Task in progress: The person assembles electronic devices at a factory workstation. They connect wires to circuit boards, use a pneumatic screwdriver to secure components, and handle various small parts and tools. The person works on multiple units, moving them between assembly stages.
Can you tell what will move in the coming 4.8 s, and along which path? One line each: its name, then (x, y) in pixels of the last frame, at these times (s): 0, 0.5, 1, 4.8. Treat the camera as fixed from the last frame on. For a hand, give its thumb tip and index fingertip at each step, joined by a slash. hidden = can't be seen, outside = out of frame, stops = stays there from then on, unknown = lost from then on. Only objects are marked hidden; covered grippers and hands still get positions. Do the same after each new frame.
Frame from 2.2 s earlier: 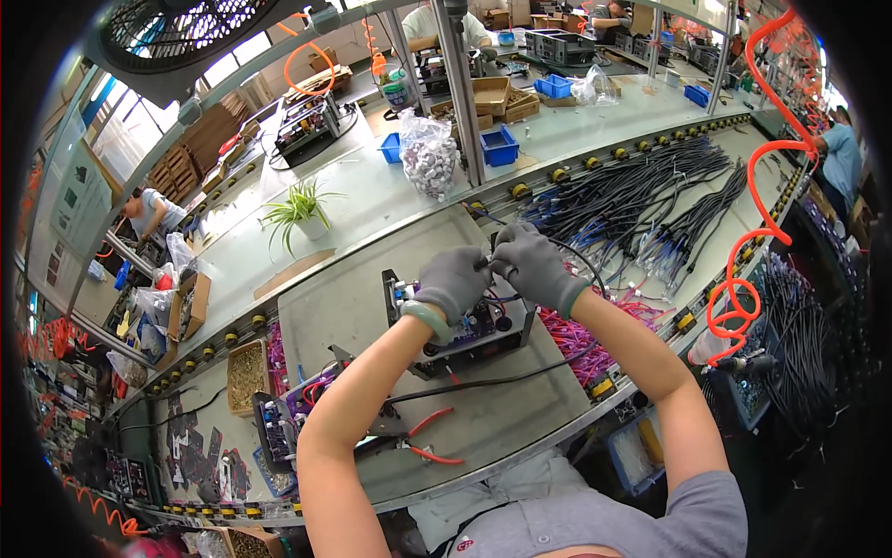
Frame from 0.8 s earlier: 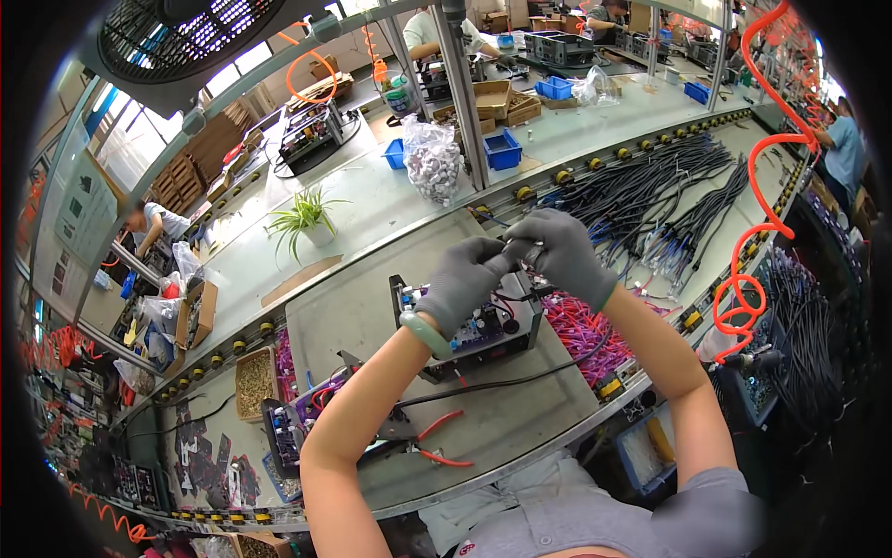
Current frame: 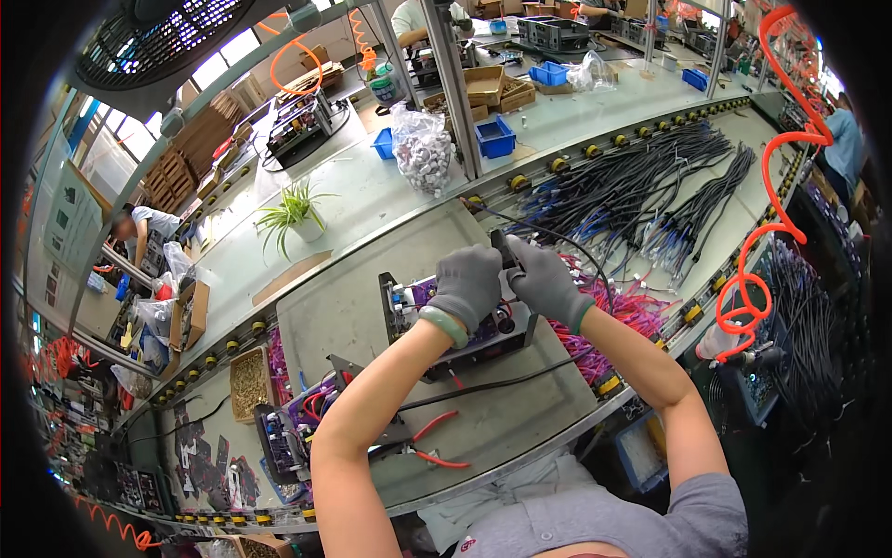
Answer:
left hand: (488, 270)/(486, 267) (463, 272)/(458, 269) (312, 467)/(302, 447) (260, 557)/(256, 552)
right hand: (513, 269)/(508, 253) (514, 259)/(505, 240) (479, 340)/(457, 318) unknown

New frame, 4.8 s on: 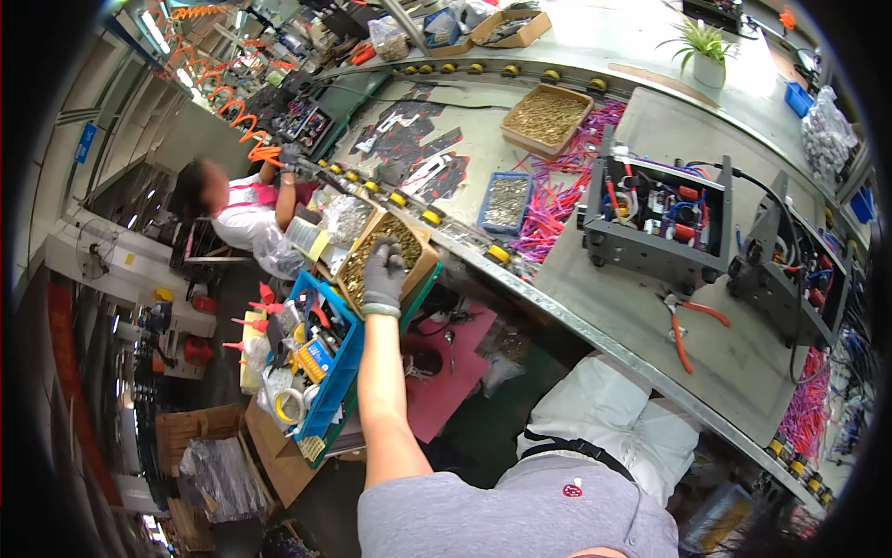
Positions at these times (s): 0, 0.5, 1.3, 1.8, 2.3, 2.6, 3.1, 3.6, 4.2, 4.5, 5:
small brass screw: hidden hidden (738, 300) (708, 280) (747, 271) (740, 275) (744, 277) (736, 286) (732, 299) (743, 301) hidden
left hand: (375, 247)/(378, 240) (578, 248)/(589, 253) (723, 269)/(738, 301) (691, 257)/(706, 280) (607, 159)/(616, 172) (608, 168)/(617, 161) (628, 188)/(637, 190) (622, 199)/(611, 197) (615, 211)/(607, 198) (618, 211)/(600, 200) (619, 201)/(613, 194)

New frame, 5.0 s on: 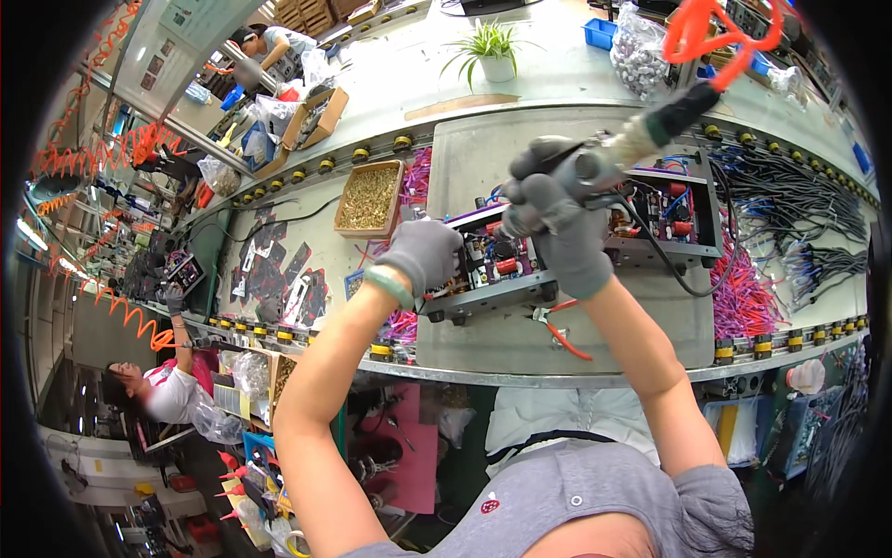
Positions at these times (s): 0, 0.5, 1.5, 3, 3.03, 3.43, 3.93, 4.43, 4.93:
silver pneumatic screwdriver: (585, 173) (518, 184) (420, 190) (691, 304) (678, 301) (685, 293) (637, 247) (574, 224) (437, 238)
small brass screw: hidden hidden hidden (519, 322) (515, 324) (523, 320) (496, 295) hidden hidden
left hand: (451, 258)/(444, 253) (456, 257)/(450, 255) (371, 292)/(374, 276) (436, 297)/(432, 302) (446, 289)/(440, 295) (444, 271)/(427, 274) (452, 290)/(450, 292) (466, 292)/(461, 296) (469, 288)/(469, 277)
right hand: (528, 181)/(540, 149) (463, 200)/(470, 172) (403, 222)/(399, 198) (688, 316)/(679, 223) (685, 317)/(674, 225) (655, 308)/(657, 226) (590, 265)/(589, 205) (520, 245)/(528, 205) (420, 279)/(412, 248)

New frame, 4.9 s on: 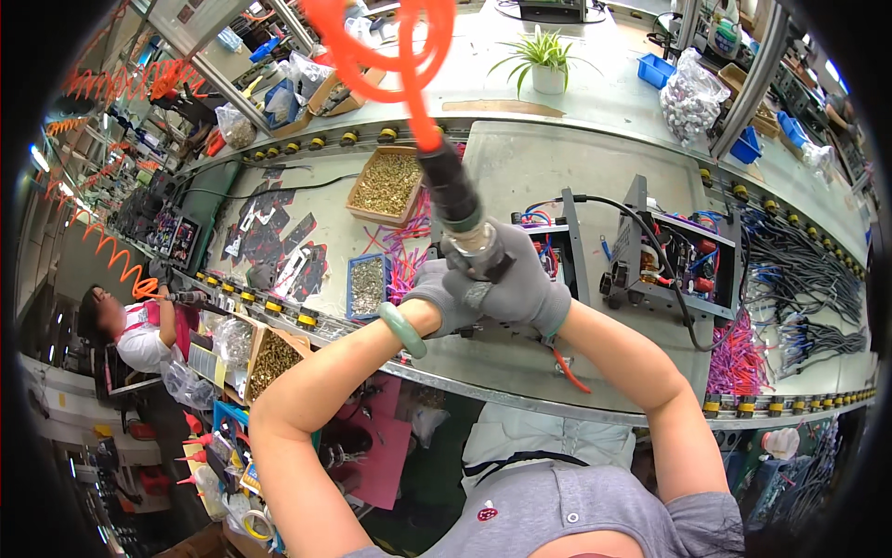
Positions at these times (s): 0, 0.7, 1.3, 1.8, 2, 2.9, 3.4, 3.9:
silver pneumatic screwdriver: (477, 246) (728, 376) (778, 413) (779, 409) (787, 396) (813, 419) (802, 408) (800, 397)
black power cable: (656, 246) (656, 246) (656, 246) (656, 246) (656, 246) (656, 246) (689, 220) (713, 238)
small brass screw: hidden hidden (636, 373) (645, 370) (659, 367) (750, 367) (722, 377) (714, 369)
left hand: (486, 299)/(486, 287) (531, 358)/(544, 354) (624, 368)/(635, 371) (631, 351)/(641, 368) (649, 349)/(660, 361) (641, 293)/(644, 287) (641, 170)/(635, 162) (647, 230)/(622, 227)
right hand: (450, 285)/(448, 250) (682, 399)/(691, 324) (753, 414)/(760, 363) (751, 418)/(762, 368) (782, 397)/(781, 350) (809, 433)/(822, 382) (800, 416)/(805, 366) (795, 400)/(797, 354)

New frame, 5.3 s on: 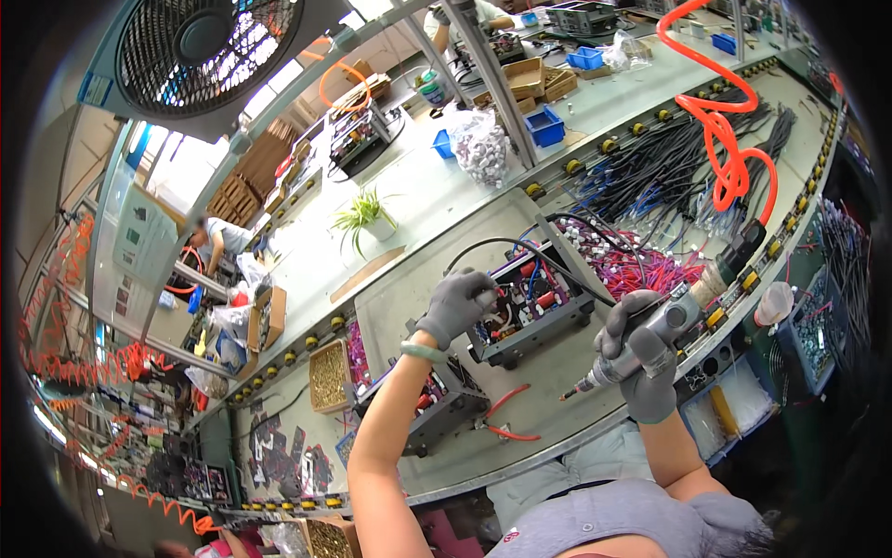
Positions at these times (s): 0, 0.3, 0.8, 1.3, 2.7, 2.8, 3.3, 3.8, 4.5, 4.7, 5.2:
silver pneumatic screwdriver: (666, 321) (650, 326) (645, 317) (653, 308) (519, 223) (489, 226) (477, 235) (641, 355) (655, 326) (666, 321) (666, 310)
small brass screw: hidden hidden hidden hidden hidden hidden hidden (550, 384) (515, 381) (526, 367) (543, 366)
left hand: (490, 297)/(490, 290) (500, 293)/(508, 284) (495, 304)/(488, 303) (484, 320)/(482, 306) (498, 310)/(495, 299) (499, 312)/(497, 300) (441, 356)/(452, 341) (532, 375)/(548, 377) (516, 368)/(511, 353) (510, 330)/(500, 318) (508, 314)/(497, 314)
right hand: (643, 336)/(632, 302) (629, 328)/(623, 301) (620, 327)/(616, 300) (631, 316)/(623, 289) (483, 244)/(487, 224) (468, 251)/(469, 227) (461, 263)/(462, 245) (606, 386)/(602, 318) (646, 331)/(633, 277) (650, 323)/(639, 272) (645, 315)/(638, 274)

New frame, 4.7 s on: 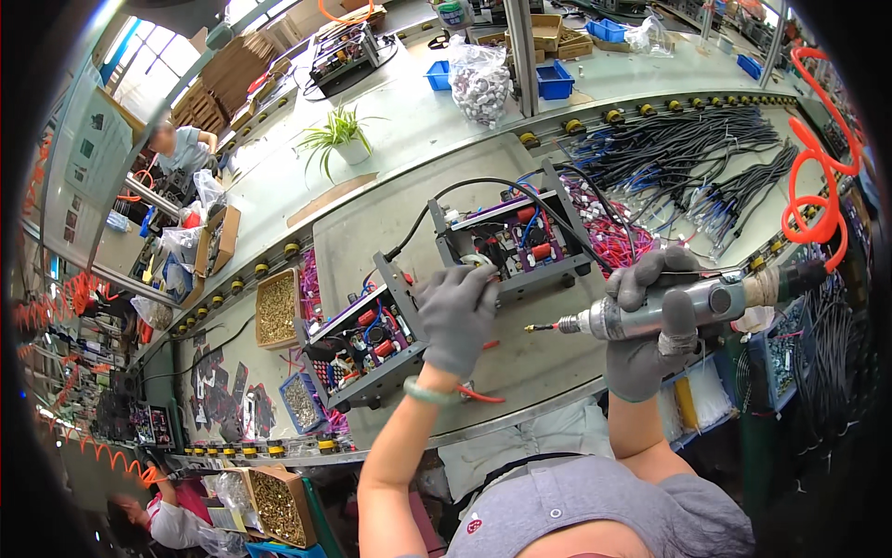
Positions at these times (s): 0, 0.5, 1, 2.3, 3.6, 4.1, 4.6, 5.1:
silver pneumatic screwdriver: (694, 306) (688, 293) (664, 265) (508, 217) (508, 211) (521, 232) (518, 219) (519, 215)
small brass screw: (530, 328) (545, 328) (527, 302) hidden hidden hidden hidden hidden
left hand: (493, 280)/(485, 264) (488, 262)/(476, 260) (489, 285)/(485, 285) (496, 271)/(492, 266) (519, 247)/(514, 171) (544, 255)/(503, 179) (503, 314)/(498, 267) (503, 309)/(495, 257)
right hand: (681, 303)/(671, 246) (670, 293)/(662, 248) (641, 268)/(637, 222) (469, 246)/(474, 211) (470, 248)/(476, 223) (460, 243)/(470, 218) (476, 256)/(476, 221) (478, 252)/(474, 220)

